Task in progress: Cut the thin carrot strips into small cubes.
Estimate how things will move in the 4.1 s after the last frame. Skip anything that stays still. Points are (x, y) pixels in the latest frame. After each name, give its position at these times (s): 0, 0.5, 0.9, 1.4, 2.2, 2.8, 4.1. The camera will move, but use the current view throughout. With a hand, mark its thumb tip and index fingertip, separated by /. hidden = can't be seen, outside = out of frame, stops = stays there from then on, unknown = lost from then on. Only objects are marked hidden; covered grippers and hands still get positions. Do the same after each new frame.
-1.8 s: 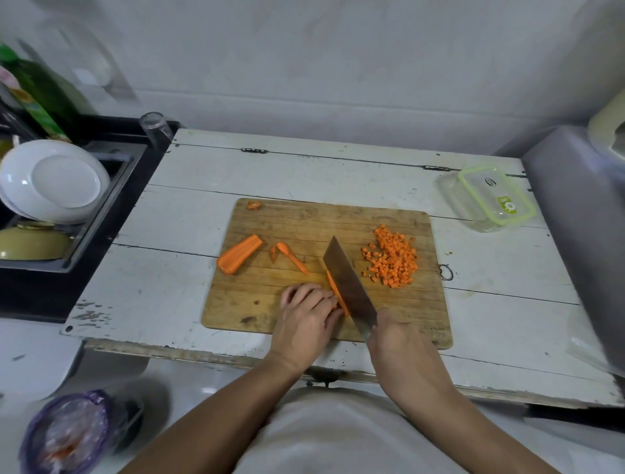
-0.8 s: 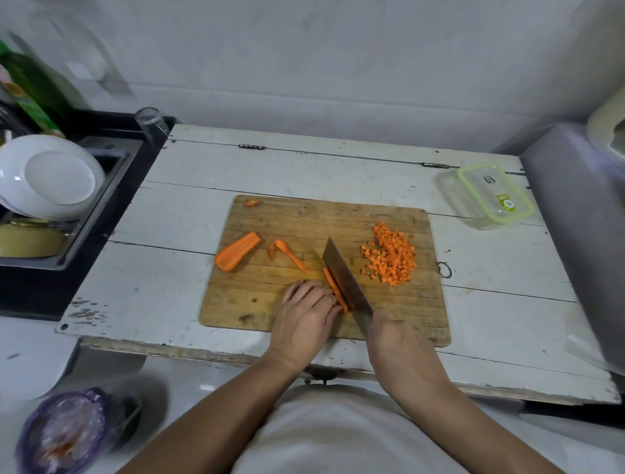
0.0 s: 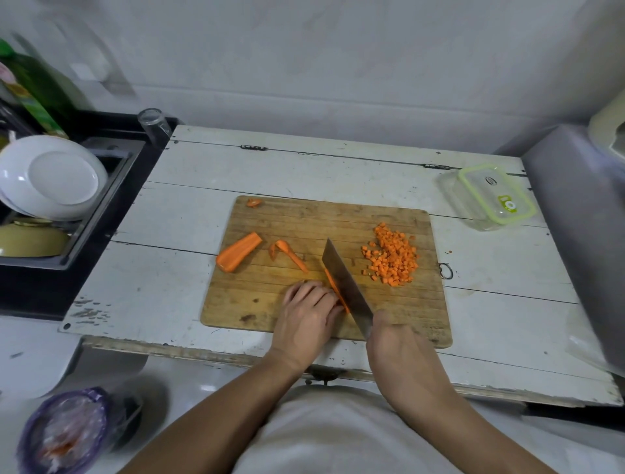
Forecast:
cleaver with brown handle: (348, 286) (346, 288) (345, 287) (338, 272) (360, 280) (383, 267) (379, 275)
bunch of thin carrot strips: (337, 291) (338, 292) (337, 290) (336, 288) (337, 293) (348, 308) (339, 288)
left hand: (338, 304)/(336, 301) (338, 304)/(337, 301) (338, 304)/(336, 302) (334, 306)/(336, 301) (334, 310)/(338, 294) (349, 243)/(362, 246) (336, 294)/(336, 281)
right hand: (388, 332)/(378, 329) (397, 347)/(379, 323) (393, 342)/(379, 319) (377, 322)/(365, 308) (380, 305)/(375, 306) (408, 293)/(408, 297) (410, 307)/(401, 305)

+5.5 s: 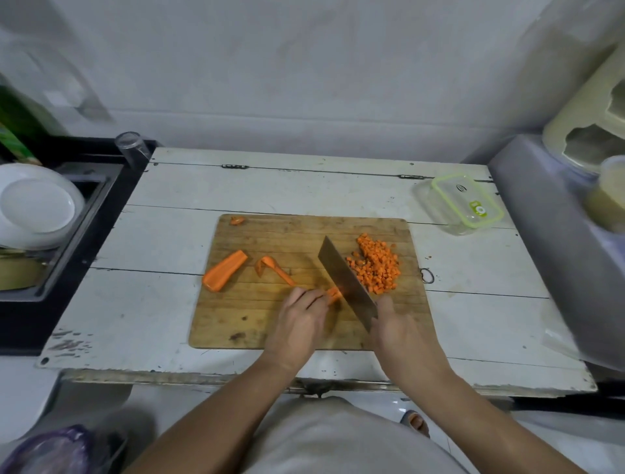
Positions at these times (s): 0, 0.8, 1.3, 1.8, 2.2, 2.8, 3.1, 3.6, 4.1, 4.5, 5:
cleaver with brown handle: (348, 282) (351, 283) (343, 284) (334, 266) (340, 290) (340, 281) (334, 292) (367, 269) (349, 286) (339, 270) (340, 285)
right hand: (384, 322)/(381, 316) (355, 321)/(360, 333) (363, 324)/(376, 343) (352, 301)/(364, 312) (361, 333)/(374, 345) (362, 325)/(377, 341) (356, 335)/(369, 347) (386, 305)/(398, 317) (372, 329)/(387, 341) (357, 306)/(370, 314) (361, 326)/(378, 336)

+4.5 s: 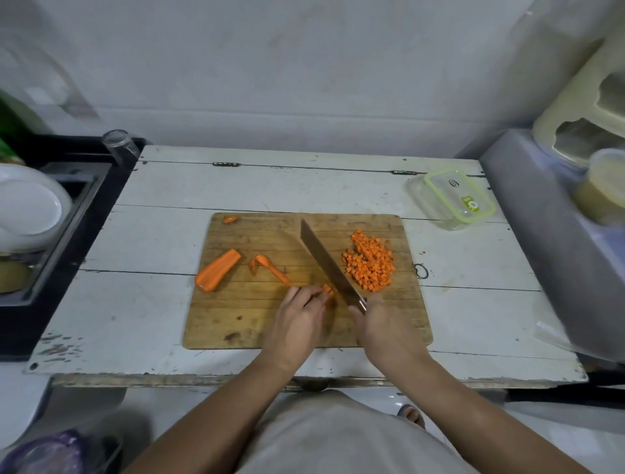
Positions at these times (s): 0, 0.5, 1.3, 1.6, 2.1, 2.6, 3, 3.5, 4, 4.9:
cleaver with brown handle: (333, 267) (334, 282) (341, 269) (348, 260) (342, 260) (340, 262) (338, 262) (338, 265) (331, 274) (333, 276)
right hand: (352, 303)/(365, 310) (356, 322)/(373, 332) (362, 305)/(376, 317) (370, 296)/(383, 309) (363, 297)/(377, 306) (359, 298)/(373, 309) (356, 299)/(370, 309) (358, 301)/(374, 308) (354, 308)/(369, 318) (350, 315)/(365, 328)

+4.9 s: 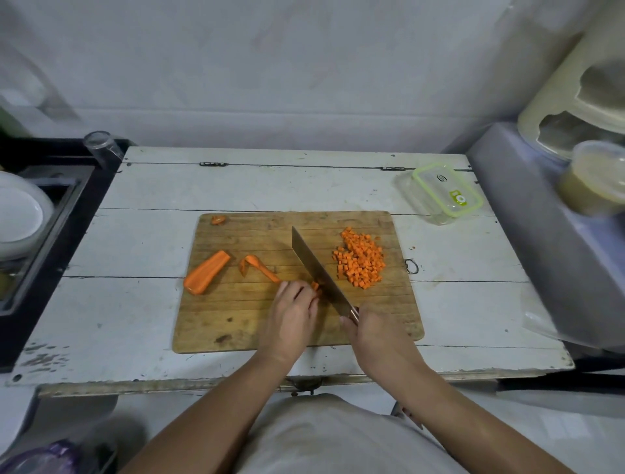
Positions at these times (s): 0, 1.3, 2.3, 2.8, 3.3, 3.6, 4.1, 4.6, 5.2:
cleaver with brown handle: (323, 275) (329, 276) (325, 288) (329, 268) (323, 289) (316, 281) (327, 286) (317, 284) (346, 268)
bunch of thin carrot strips: (314, 287) (314, 292) (309, 294) (308, 293) (311, 297) (310, 297) (309, 297) (308, 299) (315, 292)
left hand: (310, 299)/(314, 297) (309, 301)/(313, 297) (303, 305)/(312, 296) (297, 314)/(310, 295) (303, 305)/(310, 303) (304, 302)/(309, 303) (305, 303)/(308, 304) (303, 304)/(309, 305) (314, 301)/(316, 298)
right hand: (342, 314)/(357, 326) (353, 318)/(368, 331) (348, 330)/(363, 341) (346, 307)/(360, 320) (347, 332)/(361, 343) (339, 323)/(352, 335) (351, 329)/(366, 342) (339, 328)/(352, 339) (371, 306)/(385, 317)

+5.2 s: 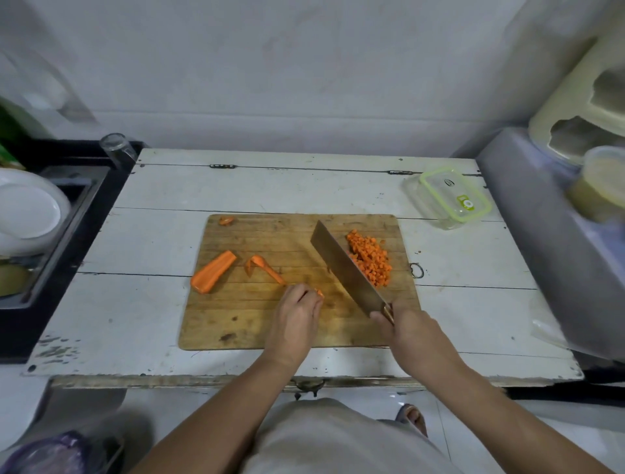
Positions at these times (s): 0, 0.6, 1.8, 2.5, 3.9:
cleaver with brown handle: (350, 271) (329, 288) (327, 297) (331, 277) (335, 269)
left hand: (318, 303)/(320, 299) (313, 302)/(313, 302) (310, 301)/(310, 306) (309, 297)/(312, 299) (312, 289)/(317, 295)
right hand: (374, 309)/(388, 320) (356, 330)/(371, 341) (350, 339)/(364, 349) (348, 318)/(360, 330) (353, 307)/(365, 321)

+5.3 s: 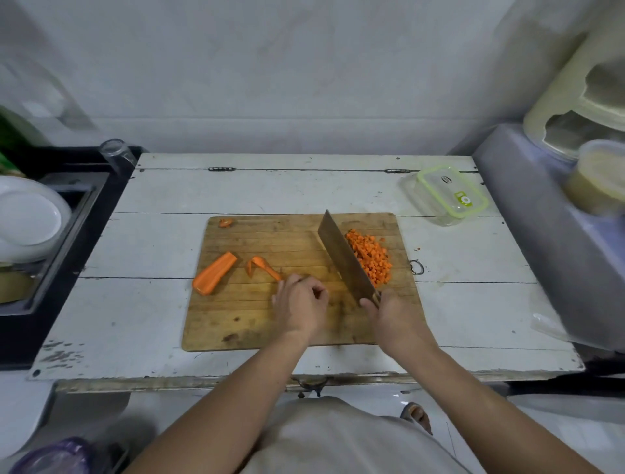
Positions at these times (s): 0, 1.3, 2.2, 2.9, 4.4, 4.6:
cleaver with brown handle: (347, 258) (318, 262) (349, 259) (368, 290) (349, 248) (352, 255)
left hand: (325, 287)/(328, 290) (313, 289)/(315, 298) (264, 287)/(275, 277) (339, 262)/(365, 263) (247, 285)/(260, 282) (297, 308)/(315, 297)
right hand: (364, 295)/(375, 306) (333, 302)/(344, 310) (379, 289)/(395, 295) (422, 323)/(416, 310) (369, 293)/(379, 305) (372, 299)/(379, 309)

